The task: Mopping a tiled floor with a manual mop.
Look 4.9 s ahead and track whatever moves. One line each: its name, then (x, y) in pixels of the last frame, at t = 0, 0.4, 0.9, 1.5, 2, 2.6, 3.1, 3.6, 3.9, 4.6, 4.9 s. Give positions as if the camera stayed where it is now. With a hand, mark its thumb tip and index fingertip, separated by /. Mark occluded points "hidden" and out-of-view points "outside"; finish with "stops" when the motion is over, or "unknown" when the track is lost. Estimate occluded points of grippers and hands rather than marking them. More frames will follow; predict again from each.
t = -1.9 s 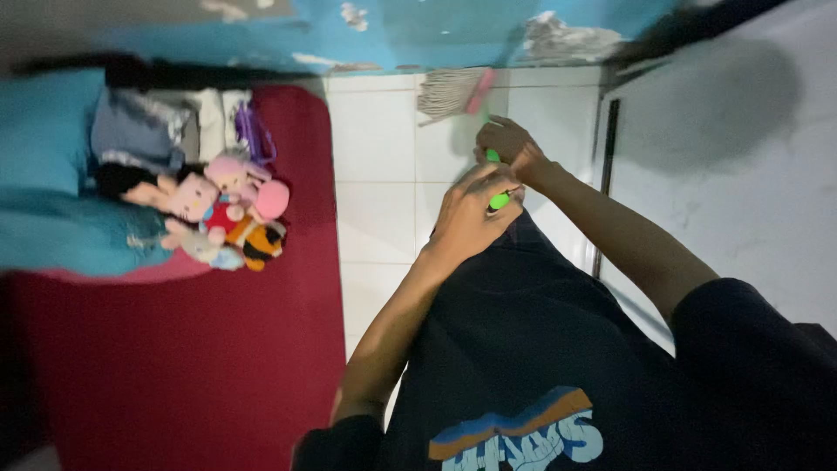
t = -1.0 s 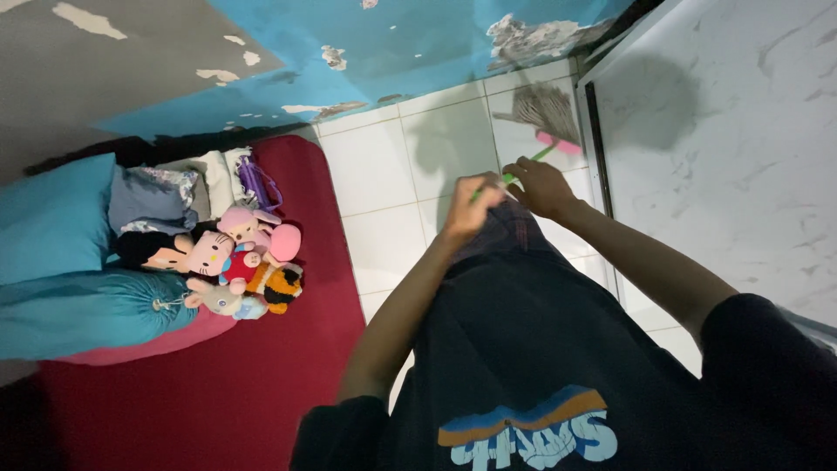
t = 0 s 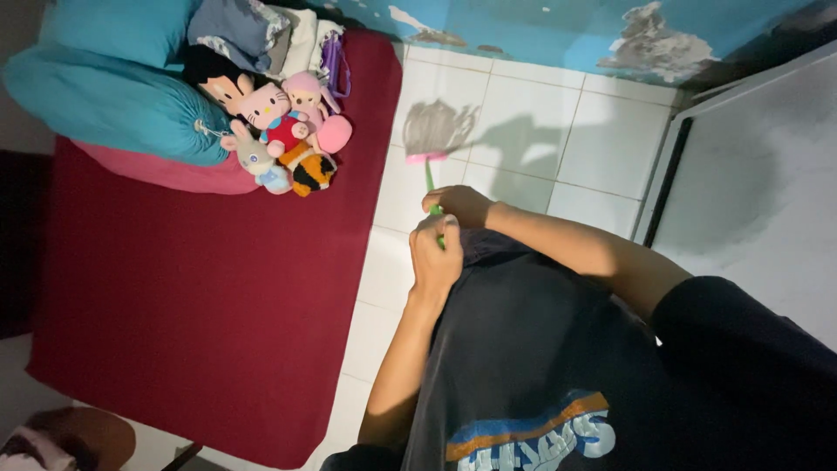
string mop with green handle and pink clamp: (426, 158) (511, 193) (675, 224) (566, 287) (366, 296) (450, 367) (602, 404) outside outside outside outside
left hand: (452, 218)/(453, 229) (553, 235)/(539, 247) (629, 307)/(622, 307) (517, 330)/(497, 340) (397, 387)/(402, 387) (456, 452)/(457, 447) outside outside outside outside outside
right hand: (437, 223)/(433, 214) (497, 231)/(502, 227) (589, 256)/(599, 267) (521, 304)/(515, 289) (379, 340)/(389, 338) (445, 380)/(439, 370) (537, 410)/(548, 419) (518, 462)/(518, 460) outside outside outside

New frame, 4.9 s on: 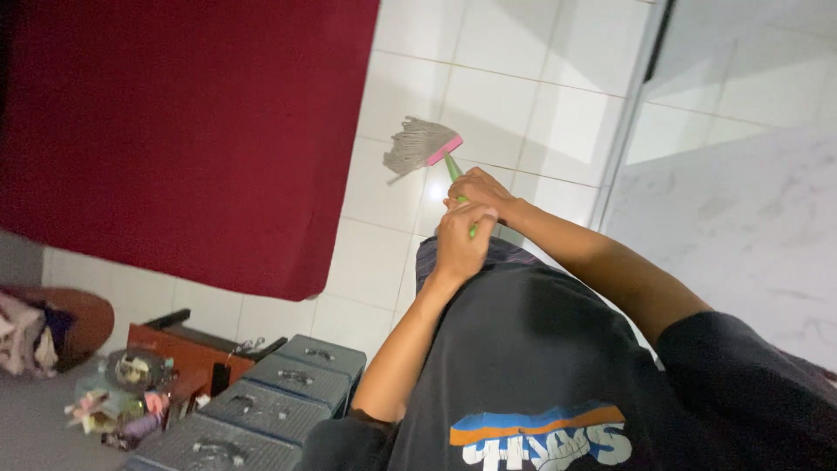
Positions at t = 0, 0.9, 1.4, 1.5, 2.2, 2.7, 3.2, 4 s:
string mop with green handle and pink clamp: (445, 152) (599, 242) (420, 288) (387, 293) (271, 326) (258, 416) outside outside
left hand: (490, 212)/(489, 220) (536, 288)/(536, 314) (442, 346)/(438, 363) (420, 353)/(418, 364) (288, 402)/(320, 406) (307, 437)/(337, 423) outside outside
right hand: (445, 203)/(463, 211) (539, 283)/(534, 272) (434, 313)/(427, 303) (410, 314)/(406, 307) (337, 349)/(325, 349) (343, 387)/(336, 403) (412, 455)/(407, 468) outside

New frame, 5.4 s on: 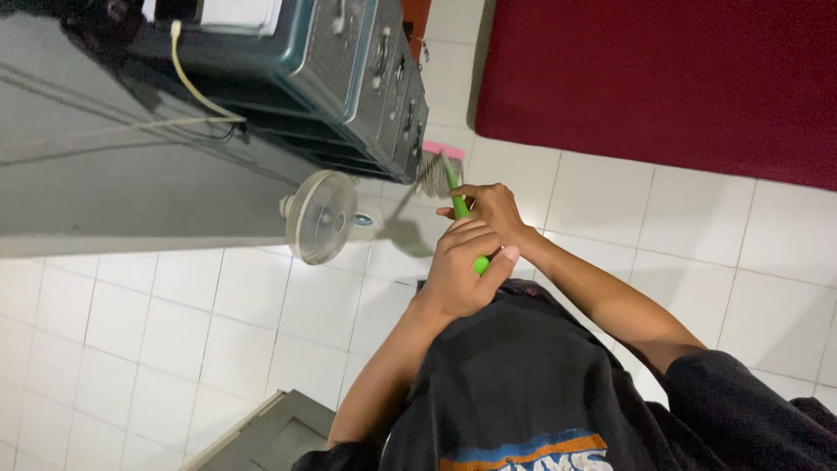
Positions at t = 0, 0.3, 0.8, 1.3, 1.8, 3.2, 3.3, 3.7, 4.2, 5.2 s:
string mop with green handle and pink clamp: (445, 154) (458, 26) outside outside outside outside outside outside outside outside
left hand: (515, 251)/(493, 262) (527, 170)/(503, 183) (476, 68)/(468, 86) outside outside outside outside outside outside outside
right hand: (444, 220)/(455, 199) (458, 135)/(463, 113) (464, 106)/(451, 80) (473, 20)/(467, 10) outside outside outside outside outside outside

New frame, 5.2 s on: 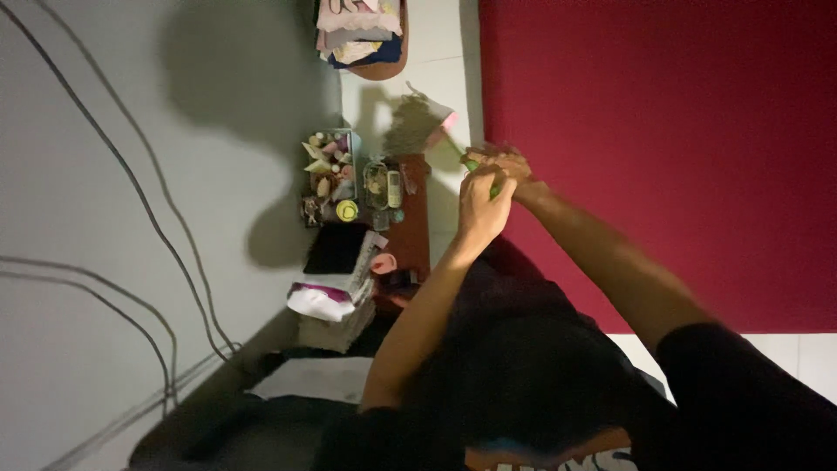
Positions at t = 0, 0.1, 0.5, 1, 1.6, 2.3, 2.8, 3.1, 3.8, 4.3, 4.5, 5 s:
string mop with green handle and pink clamp: (443, 128) (461, 148) (503, 242) (519, 339) (459, 315) (483, 449) outside outside outside outside outside outside
left hand: (508, 180)/(508, 188) (521, 209)/(514, 219) (563, 346)/(555, 348) outside (561, 445)/(558, 445) outside outside outside outside outside outside outside
right hand: (447, 174)/(443, 157) (483, 198)/(476, 178) (521, 304)/(510, 281) (542, 376)/(520, 367) (528, 380)/(491, 363) outside/(500, 465) outside outside outside outside outside outside

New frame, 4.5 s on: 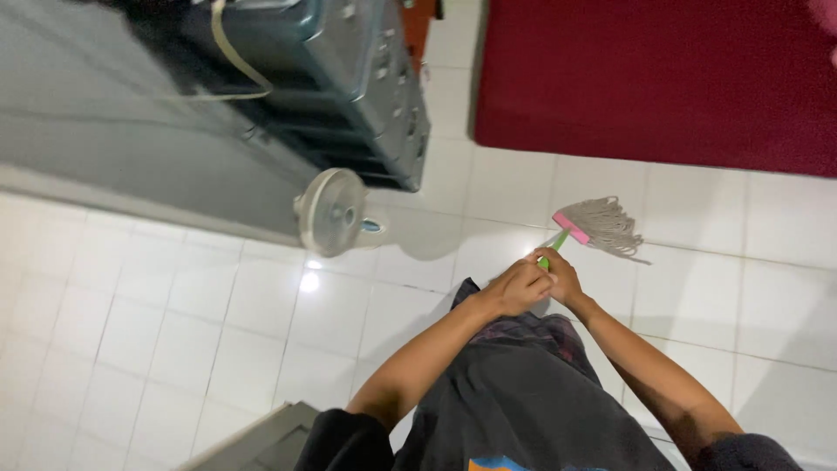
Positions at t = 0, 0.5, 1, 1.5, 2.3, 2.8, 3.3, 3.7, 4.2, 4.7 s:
string mop with green handle and pink clamp: (569, 229) (388, 284) (436, 282) (591, 273) (528, 264) (362, 269) (427, 292) (565, 343) (559, 393) (438, 344)
left hand: (548, 283)/(530, 297) (415, 334)/(410, 361) (456, 339)/(456, 339) (554, 319)/(548, 324) (482, 300)/(463, 313) (351, 310)/(347, 327) (407, 353)/(416, 350) (490, 387)/(483, 381) (489, 402)/(469, 390) (364, 342)/(351, 338)
right hand: (530, 267)/(532, 255) (394, 321)/(404, 321) (451, 312)/(453, 310) (540, 307)/(551, 290) (479, 282)/(489, 291) (358, 304)/(371, 305) (423, 323)/(432, 325) (505, 336)/(513, 345) (494, 370)/(505, 371) (399, 323)/(409, 322)

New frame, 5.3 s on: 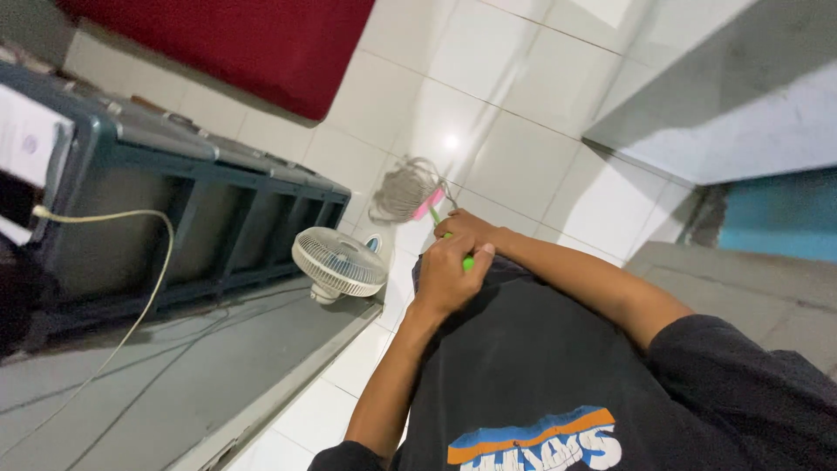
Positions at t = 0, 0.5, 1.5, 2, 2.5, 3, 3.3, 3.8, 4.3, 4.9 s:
string mop with green handle and pink clamp: (430, 204) (629, 219) (566, 274) (400, 382) (495, 398) (535, 447) outside outside outside outside
left hand: (488, 246)/(477, 257) (629, 316)/(608, 312) (516, 366)/(503, 390) outside outside outside outside outside outside outside
right hand: (446, 250)/(442, 247) (574, 264)/(580, 261) (499, 314)/(506, 300) (408, 409)/(415, 400) (479, 406)/(486, 405) (481, 443)/(489, 417) outside/(426, 443) outside outside outside

